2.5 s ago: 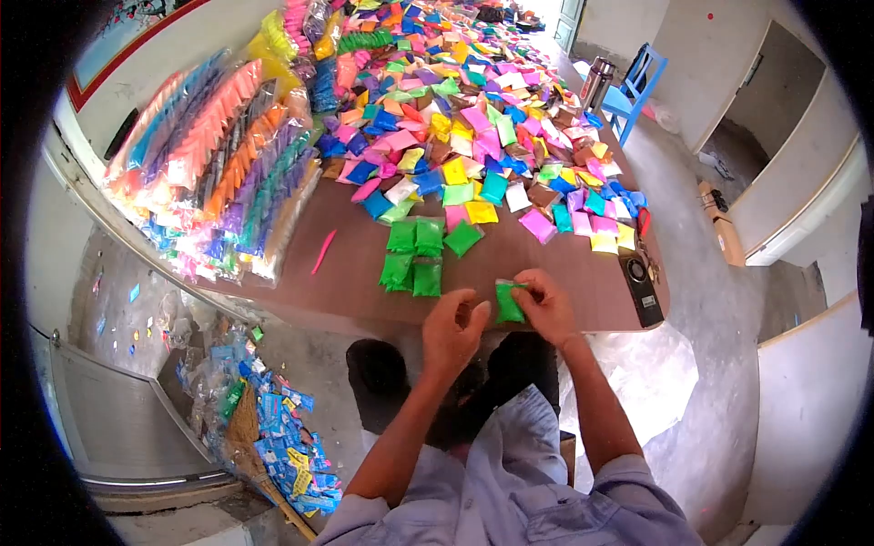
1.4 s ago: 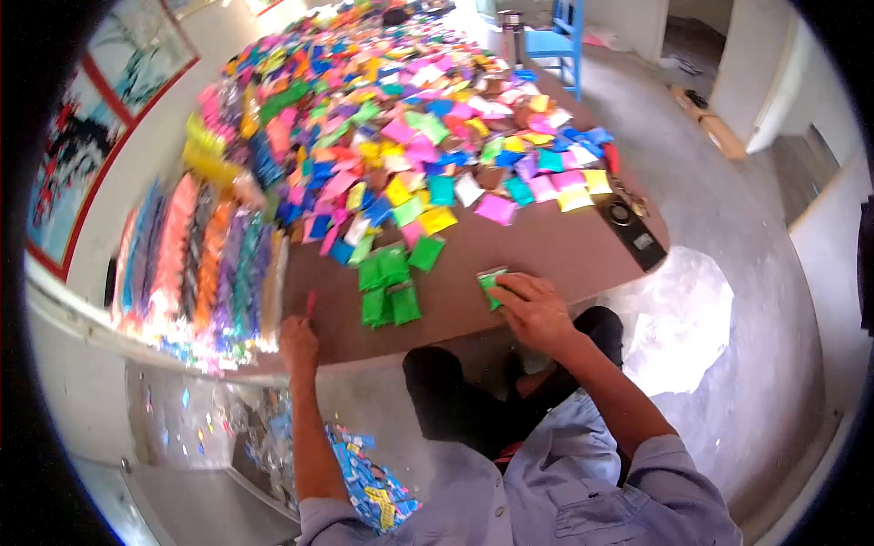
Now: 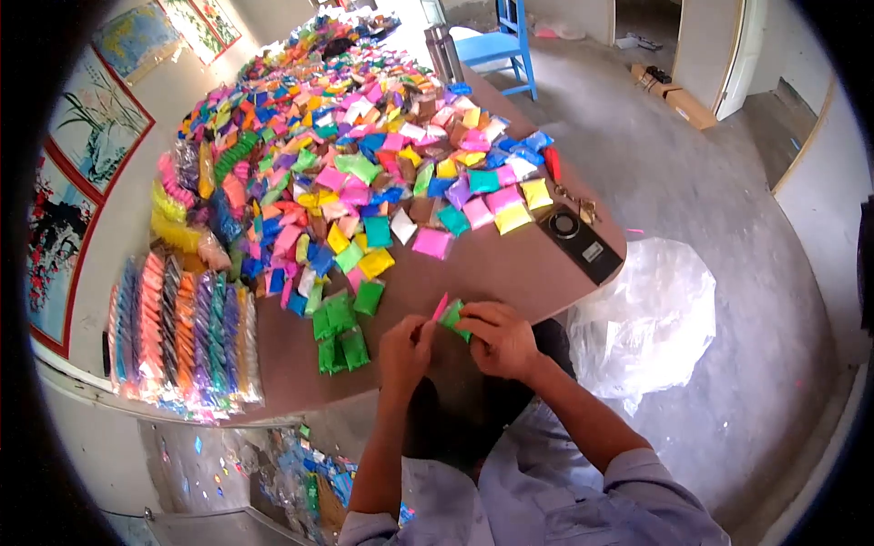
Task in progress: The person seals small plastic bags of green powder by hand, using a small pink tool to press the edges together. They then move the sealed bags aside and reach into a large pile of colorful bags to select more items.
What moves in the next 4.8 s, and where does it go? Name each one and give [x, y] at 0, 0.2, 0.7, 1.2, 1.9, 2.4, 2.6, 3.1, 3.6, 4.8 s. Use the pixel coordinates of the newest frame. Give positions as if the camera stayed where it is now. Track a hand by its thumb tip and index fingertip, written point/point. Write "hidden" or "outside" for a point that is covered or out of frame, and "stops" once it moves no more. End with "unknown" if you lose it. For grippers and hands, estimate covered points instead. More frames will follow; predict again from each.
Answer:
small pink plastic tool: [438, 311] [453, 312] [444, 312] [432, 326] [427, 322] [434, 328] [429, 328] [420, 332] stops
left hand: [431, 325]/[426, 325] [444, 325]/[440, 324] [442, 317]/[438, 318] [435, 332]/[433, 335] [430, 332]/[428, 334] [437, 339]/[435, 342] [435, 335]/[430, 338] [430, 344]/[426, 348] stops
right hand: [479, 335]/[463, 326] [475, 338]/[458, 328] [472, 335]/[455, 326] [469, 338]/[456, 324] [466, 336]/[458, 317] [464, 331]/[458, 317] stops

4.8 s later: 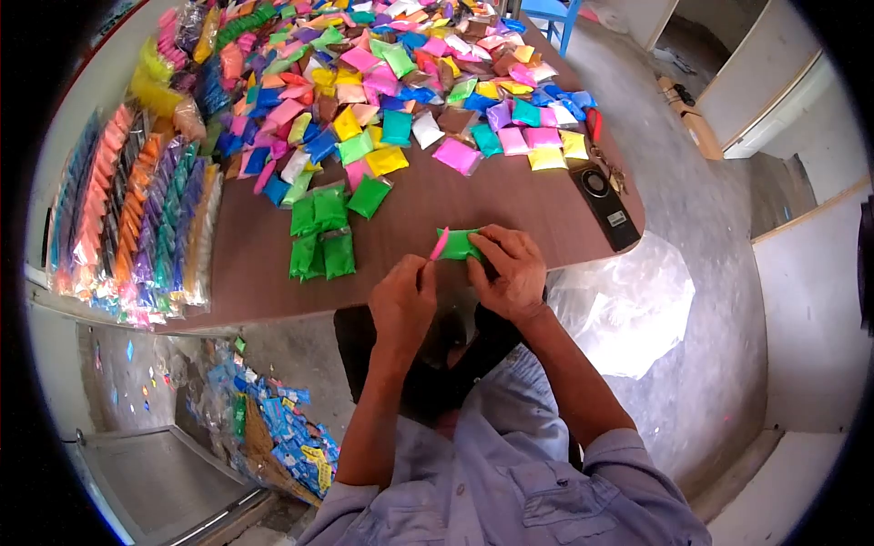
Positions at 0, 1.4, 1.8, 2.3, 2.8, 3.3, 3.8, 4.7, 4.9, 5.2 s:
small pink plastic tool: [438, 247] [474, 278] [476, 276] [455, 263] [454, 260] [450, 248] [445, 246] [450, 245] [475, 251] [449, 244]
small bag of green powder: [459, 244] [461, 277] [467, 275] [471, 265] [473, 258] stops
left hand: [432, 265]/[426, 267] [457, 289]/[452, 291] [458, 292]/[453, 292] [447, 285]/[442, 287] [448, 272]/[441, 273] [445, 263]/[437, 266] [437, 259]/[430, 261] [441, 258]/[434, 262] [459, 263]/[451, 265] [439, 261]/[431, 263]
right hand: [479, 257]/[478, 236] [483, 282]/[486, 292] [485, 282]/[485, 291] [472, 291]/[464, 302] [474, 277]/[486, 252] stops

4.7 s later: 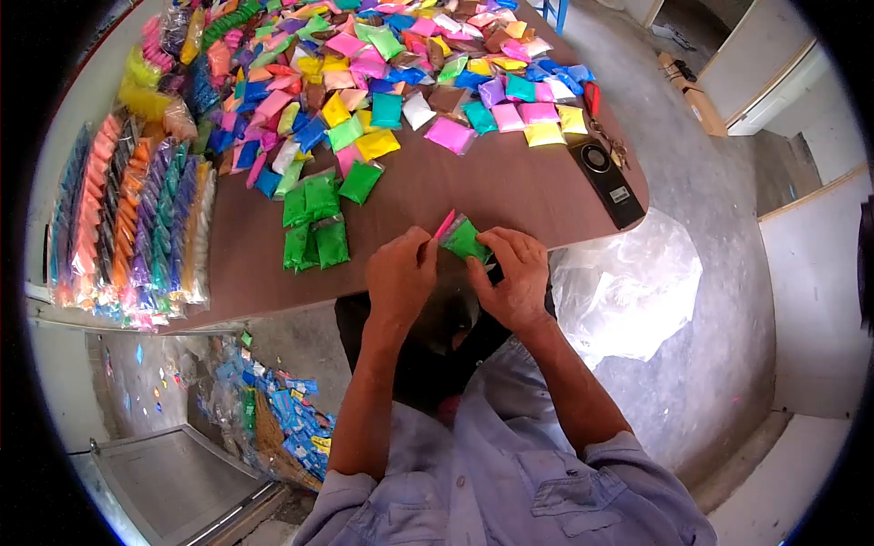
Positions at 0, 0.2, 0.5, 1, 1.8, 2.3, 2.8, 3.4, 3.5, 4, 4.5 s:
small pink plastic tool: [444, 227] [470, 232] [443, 226] [441, 236] [229, 240] [227, 244] stops
small bag of green powder: [466, 239] [470, 239] [465, 240] [465, 240] [463, 238] [472, 241] [371, 217] [352, 182] stops
left hand: [435, 241]/[428, 246] [453, 245]/[446, 247] [433, 244]/[425, 246] [430, 255]/[424, 261] [234, 259]/[240, 264] [232, 256]/[231, 260] stops
right hand: [477, 260]/[485, 238] [477, 260]/[485, 238] [478, 260]/[485, 236] [480, 260]/[479, 236] [460, 279]/[466, 230] [487, 269]/[460, 232] [385, 237]/[361, 205] [345, 204]/[343, 162] [348, 201]/[347, 158] [360, 204]/[342, 169] [351, 198]/[339, 163]

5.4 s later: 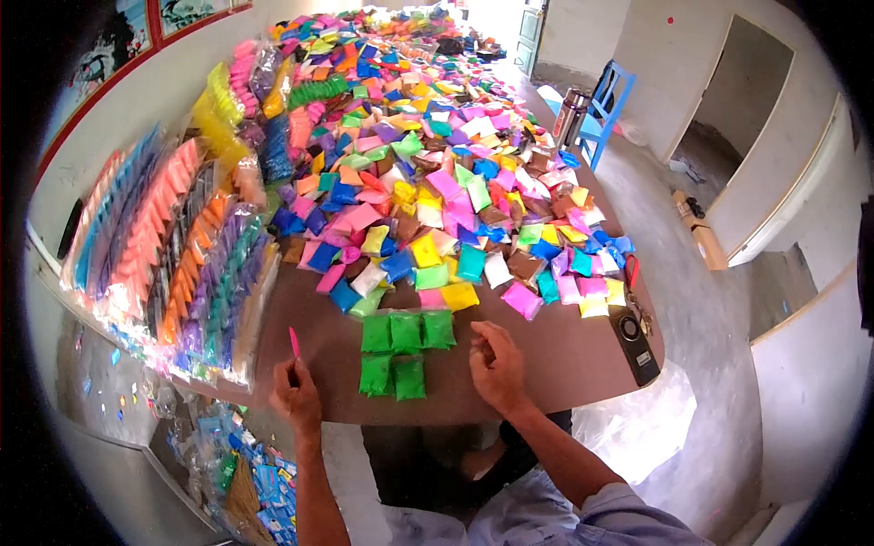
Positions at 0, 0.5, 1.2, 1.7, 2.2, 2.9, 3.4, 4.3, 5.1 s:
small pink plastic tool: [295, 345] [295, 346] [291, 351] [469, 265] [484, 262] [482, 272] [478, 270] [478, 274] hidden
left hand: [297, 361]/[296, 363] [298, 358]/[297, 363] [290, 359]/[287, 365] [456, 276]/[452, 279] [376, 160]/[368, 164] [380, 111]/[361, 108] [437, 131]/[432, 122] [397, 106]/[390, 108] [377, 119]/[355, 117]
right hand: [481, 350]/[477, 326] [478, 312]/[476, 293] [460, 275]/[460, 271] [464, 267]/[451, 270] [473, 261]/[461, 268] [469, 271]/[459, 281] [465, 269]/[459, 276] [462, 275]/[456, 280] [464, 267]/[459, 276]

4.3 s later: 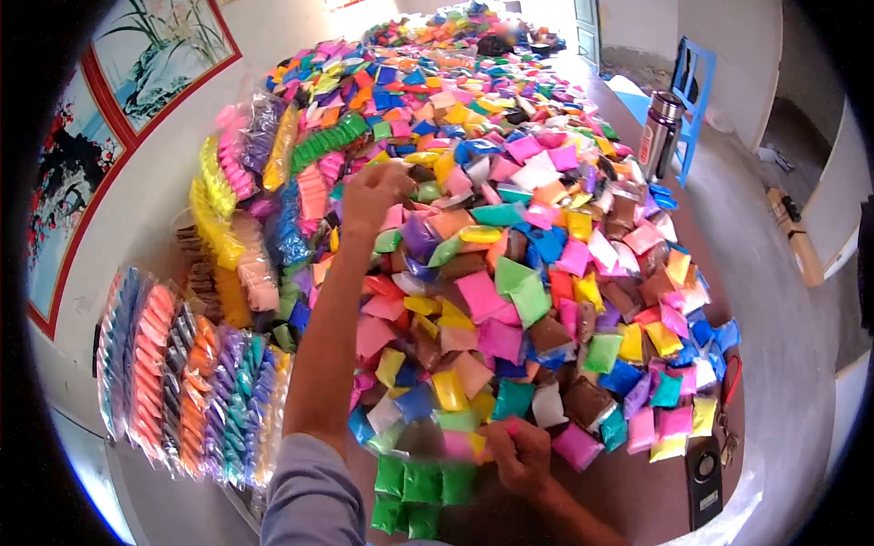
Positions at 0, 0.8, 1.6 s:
left hand: [399, 169]/[396, 169] [399, 172]/[376, 167] [504, 200]/[490, 177]

